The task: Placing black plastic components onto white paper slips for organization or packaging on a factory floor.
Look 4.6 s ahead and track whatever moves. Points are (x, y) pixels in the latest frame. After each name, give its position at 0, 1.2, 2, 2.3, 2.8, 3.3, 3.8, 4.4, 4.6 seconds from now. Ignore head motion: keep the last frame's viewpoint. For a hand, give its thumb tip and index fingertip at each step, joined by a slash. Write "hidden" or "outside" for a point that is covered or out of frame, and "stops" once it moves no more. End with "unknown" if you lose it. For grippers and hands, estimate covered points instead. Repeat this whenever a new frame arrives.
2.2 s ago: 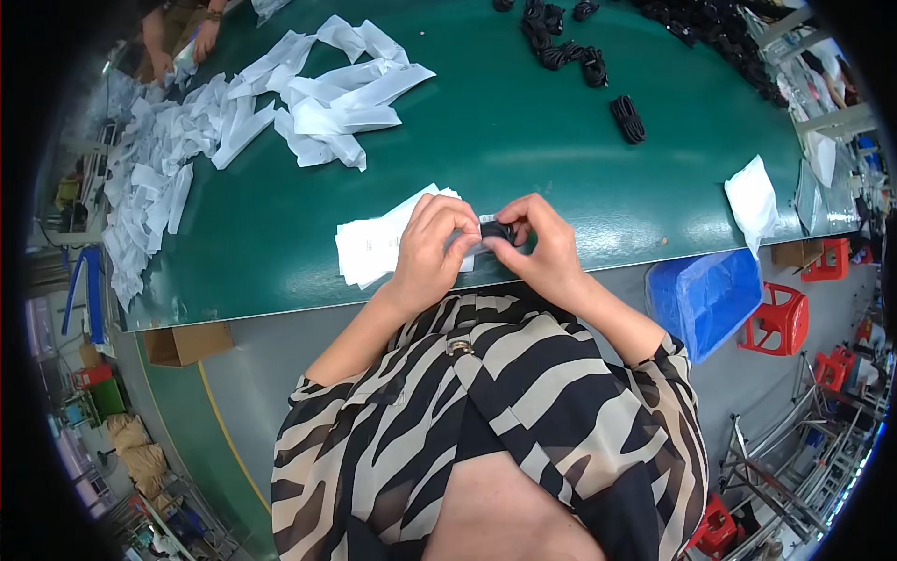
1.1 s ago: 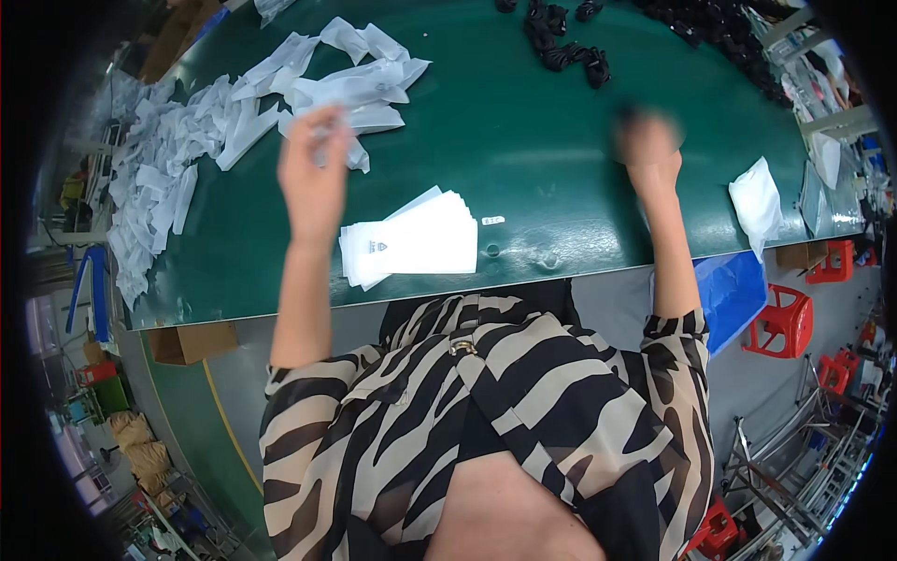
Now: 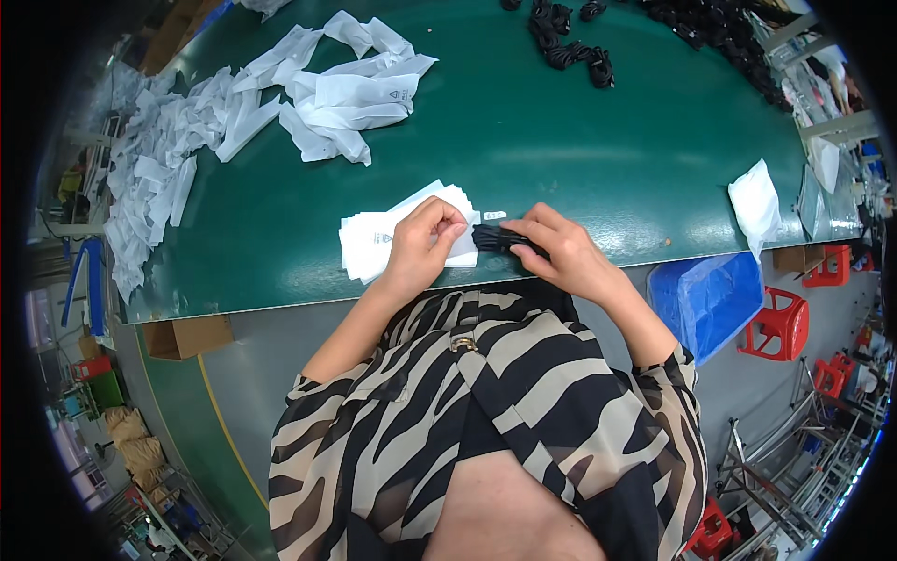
coiled black cable: (565, 55) (555, 73) (496, 240) (494, 235) hidden hidden hidden hidden hidden
coiled black cable: (600, 67) (600, 67) (600, 67) (600, 67) (600, 67) (602, 52) (597, 79) (527, 188) (514, 229)
white translucent sleeve: (399, 240) (328, 98) hidden hidden hidden hidden hidden hidden hidden
white translucent sleeve: hidden (436, 239) (459, 233) (439, 235) (428, 196) (462, 125) (395, 63) stops
left hand: (461, 229)/(456, 226) (453, 228)/(455, 209) (463, 236)/(461, 235) (454, 236)/(451, 237) (437, 158)/(437, 160) (448, 110)/(446, 111) (316, 50)/(315, 40) (464, 235)/(459, 231) (459, 225)/(455, 225)
right hand: (521, 245)/(509, 220) (564, 82)/(563, 59) (506, 251)/(497, 236) (477, 252)/(488, 221) (460, 199)/(460, 173) (589, 57)/(606, 45) (594, 91)/(611, 83) (539, 203)/(538, 182) (529, 243)/(524, 214)

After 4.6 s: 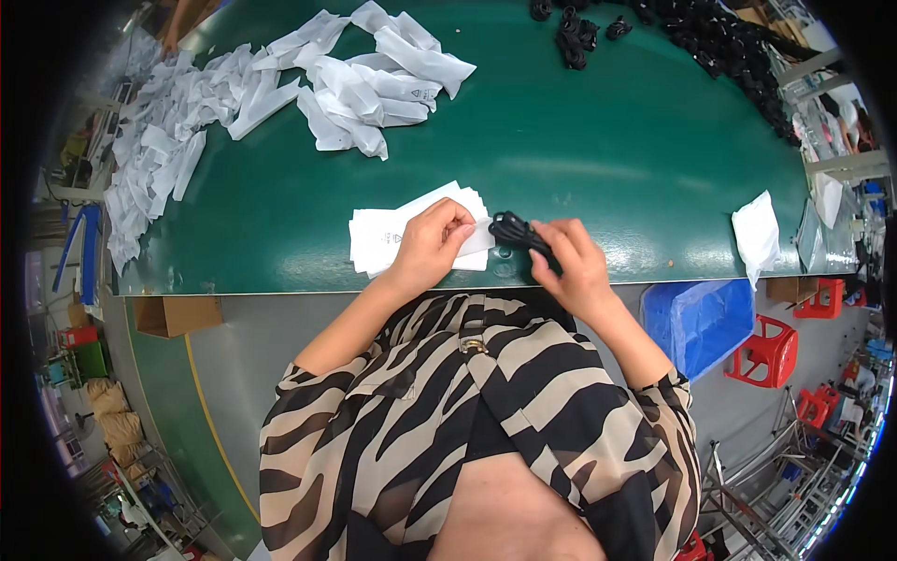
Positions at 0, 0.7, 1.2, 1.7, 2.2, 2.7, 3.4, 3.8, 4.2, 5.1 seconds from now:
coiled black cable: (524, 237) (516, 256) (509, 254) (519, 246) (512, 244) hidden hidden hidden hidden hidden
coiled black cable: (570, 50) (570, 50) (570, 50) (570, 50) (570, 50) (570, 50) (532, 148) (519, 245) (516, 241) hidden
white translucent sleeve: (413, 237) (419, 233) (414, 233) (413, 234) (430, 220) (441, 154) (395, 94) (395, 94) (395, 94) hidden
white translucent sleeve: hidden hidden hidden hidden hidden (434, 241) (434, 241) (419, 236) (437, 207) (442, 78)
left hand: (470, 228)/(466, 227) (481, 240)/(480, 237) (467, 236)/(468, 231) (471, 237)/(468, 235) (479, 239)/(477, 238) (405, 123)/(410, 120) (479, 251)/(476, 242) (472, 237)/(470, 235) (485, 241)/(483, 236) (414, 59)/(438, 57)
right hand: (538, 252)/(537, 223) (528, 258)/(524, 251) (518, 266)/(513, 243) (530, 258)/(529, 231) (518, 256)/(512, 230) (533, 130)/(538, 115) (549, 143)/(547, 144) (533, 235)/(531, 237) (521, 248)/(512, 234) (487, 134)/(471, 88)

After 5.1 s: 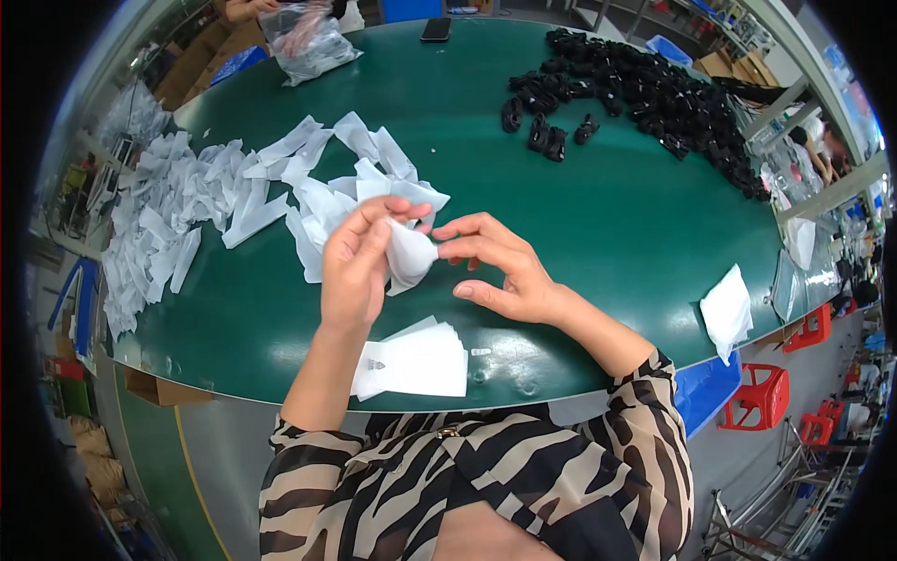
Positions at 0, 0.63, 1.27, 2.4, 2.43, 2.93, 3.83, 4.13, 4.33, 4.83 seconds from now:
coiled black cable: hidden hidden hidden (485, 360) (486, 361) (489, 372) (500, 332) (461, 336) (496, 317) (485, 359)
coiled black cable: hidden hidden (501, 168) (477, 226) stops
white translucent sleeve: (413, 369) (413, 369) (413, 369) (396, 363) (396, 363) (410, 350) stops
heap of filled white sleeves: (350, 196) (352, 198) (329, 119) (314, 169) stops
left hand: (386, 214)/(408, 208) (409, 257)/(420, 224) (366, 151)/(367, 124) (448, 354)/(447, 352) (448, 354)/(447, 352) (455, 364)/(454, 364) (447, 349)/(444, 347) (446, 351)/(443, 349) (447, 349)/(444, 347) (453, 348)/(449, 347)
right hand: (455, 286)/(439, 243) (504, 129)/(515, 98) (521, 230)/(502, 202) (502, 369)/(490, 346) (502, 372)/(489, 350) (499, 384)/(484, 359) (488, 347)/(493, 324) (463, 349)/(466, 316) (484, 330)/(496, 306) (490, 370)/(487, 346)

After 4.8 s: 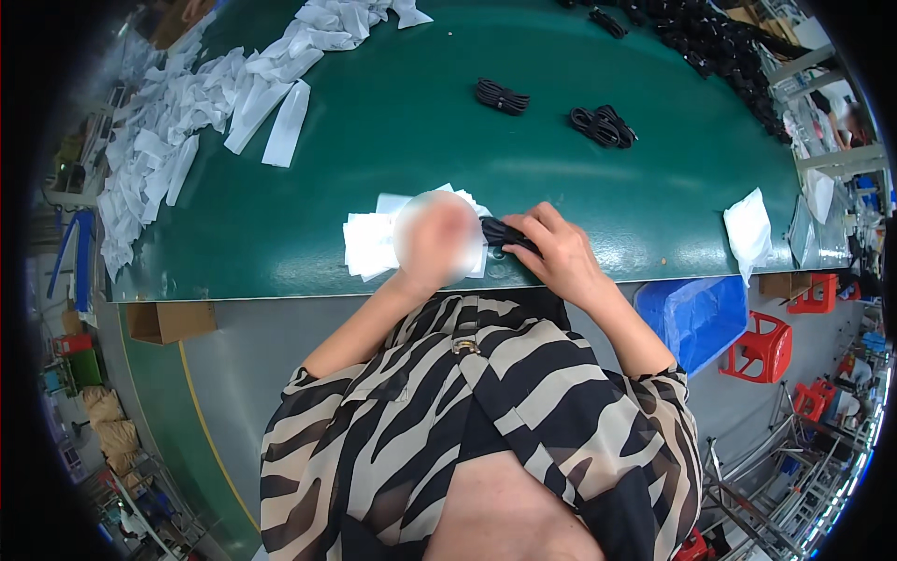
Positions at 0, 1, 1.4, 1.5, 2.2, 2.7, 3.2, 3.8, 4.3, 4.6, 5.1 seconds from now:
coiled black cable: (507, 236) (444, 93) hidden hidden hidden hidden hidden hidden hidden hidden hidden
coiled black cable: (500, 97) (500, 97) (500, 106) (506, 125) (526, 243) (509, 253) (464, 164) hidden hidden hidden hidden
coiled black cable: (590, 128) (590, 128) (590, 128) (590, 128) (590, 128) (590, 128) (590, 128) (570, 152) (554, 175) (542, 191) (504, 248)
white translucent sleeve: (428, 222) (432, 123) (366, 69) (354, 67) stops
white translucent sleeve: hidden (420, 246) (420, 246) (420, 246) (411, 245) (429, 233) (446, 179) (393, 100) (320, 155) stops
left hand: (472, 223)/(468, 221) (426, 97)/(427, 100) (319, 46)/(321, 41) (343, 74)/(334, 60) (468, 241)/(466, 240) (480, 251)/(480, 246) (438, 166)/(435, 167) (368, 75)/(379, 72) (309, 75)/(305, 65) (473, 257)/(471, 242) (462, 236)/(459, 235)
right hand: (512, 249)/(510, 220) (512, 110)/(520, 93) (503, 120)/(512, 103) (511, 135)/(519, 118) (530, 255)/(528, 227) (512, 258)/(511, 248) (541, 161)/(542, 149) (572, 155)/(581, 138) (551, 179)/(563, 159) (536, 198)/(541, 175) (510, 260)/(503, 239)

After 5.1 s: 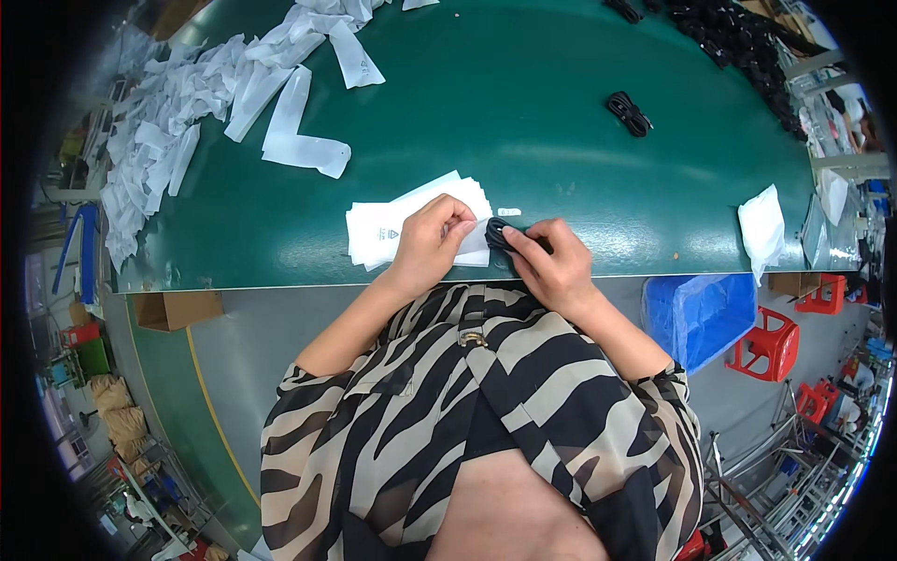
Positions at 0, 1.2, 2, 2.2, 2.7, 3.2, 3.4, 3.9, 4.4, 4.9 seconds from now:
coiled black cable: (628, 114) (628, 114) (593, 138) (544, 202) (521, 256) hidden hidden hidden hidden hidden
white translucent sleeve: (413, 237) (463, 226) (356, 74) (356, 74) (356, 74) (356, 74) hidden hidden hidden hidden
white translucent sleeve: hidden hidden (411, 233) (414, 234) (447, 214) (431, 160) (345, 102) hidden hidden hidden
heap of filled white sleeves: (325, 17) (325, 17) (325, 17) (325, 17) (325, 17) (325, 17) (325, 17) (347, 13) outside outside
left hand: (469, 225)/(466, 223) (478, 204)/(472, 202) (490, 242)/(487, 226) (487, 237)/(484, 230) (487, 237)/(486, 235) (384, 133)/(391, 127) (313, 115)/(297, 85) (369, 96)/(388, 74) (397, 66)/(419, 26) (536, 132)/(555, 94)
right hand: (518, 250)/(512, 229) (497, 247)/(506, 228) (592, 143)/(597, 128) (563, 191)/(543, 187) (522, 252)/(517, 248) (528, 197)/(537, 167) (569, 184)/(572, 170) (590, 184)/(598, 177) (692, 191)/(714, 178) (735, 207)/(744, 195)

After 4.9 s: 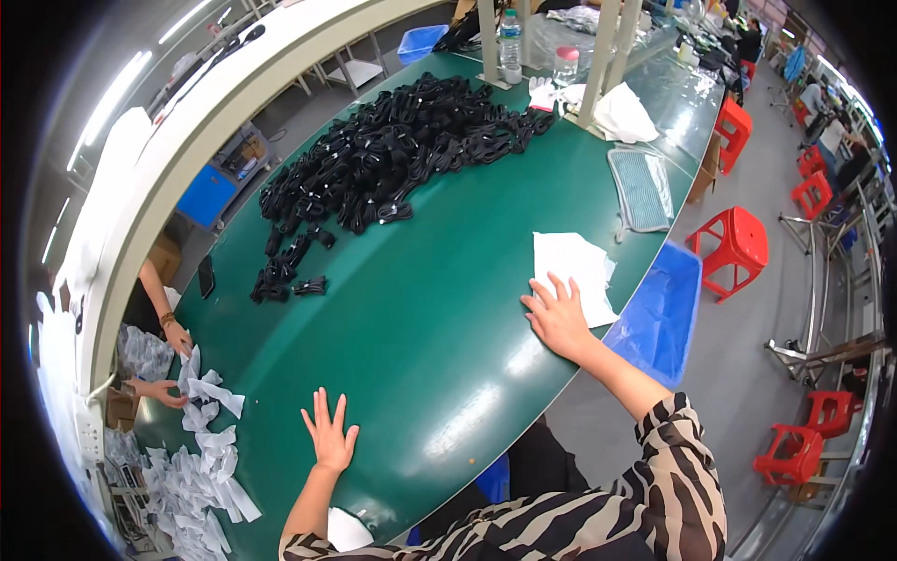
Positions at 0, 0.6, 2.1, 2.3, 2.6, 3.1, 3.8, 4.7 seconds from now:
large pile of black cables: (392, 147) (392, 147) (434, 199) (435, 189) (434, 187) (404, 210) (378, 272) (421, 220)
left hand: (356, 427)/(342, 396) (363, 339)/(350, 305) (355, 75)/(373, 70) (368, 102)/(383, 91) (384, 129)/(393, 113) (320, 199)/(315, 196) (293, 240)/(291, 218) (368, 214)/(370, 185)
right hand: (531, 316)/(527, 297) (522, 146)/(529, 127) unknown

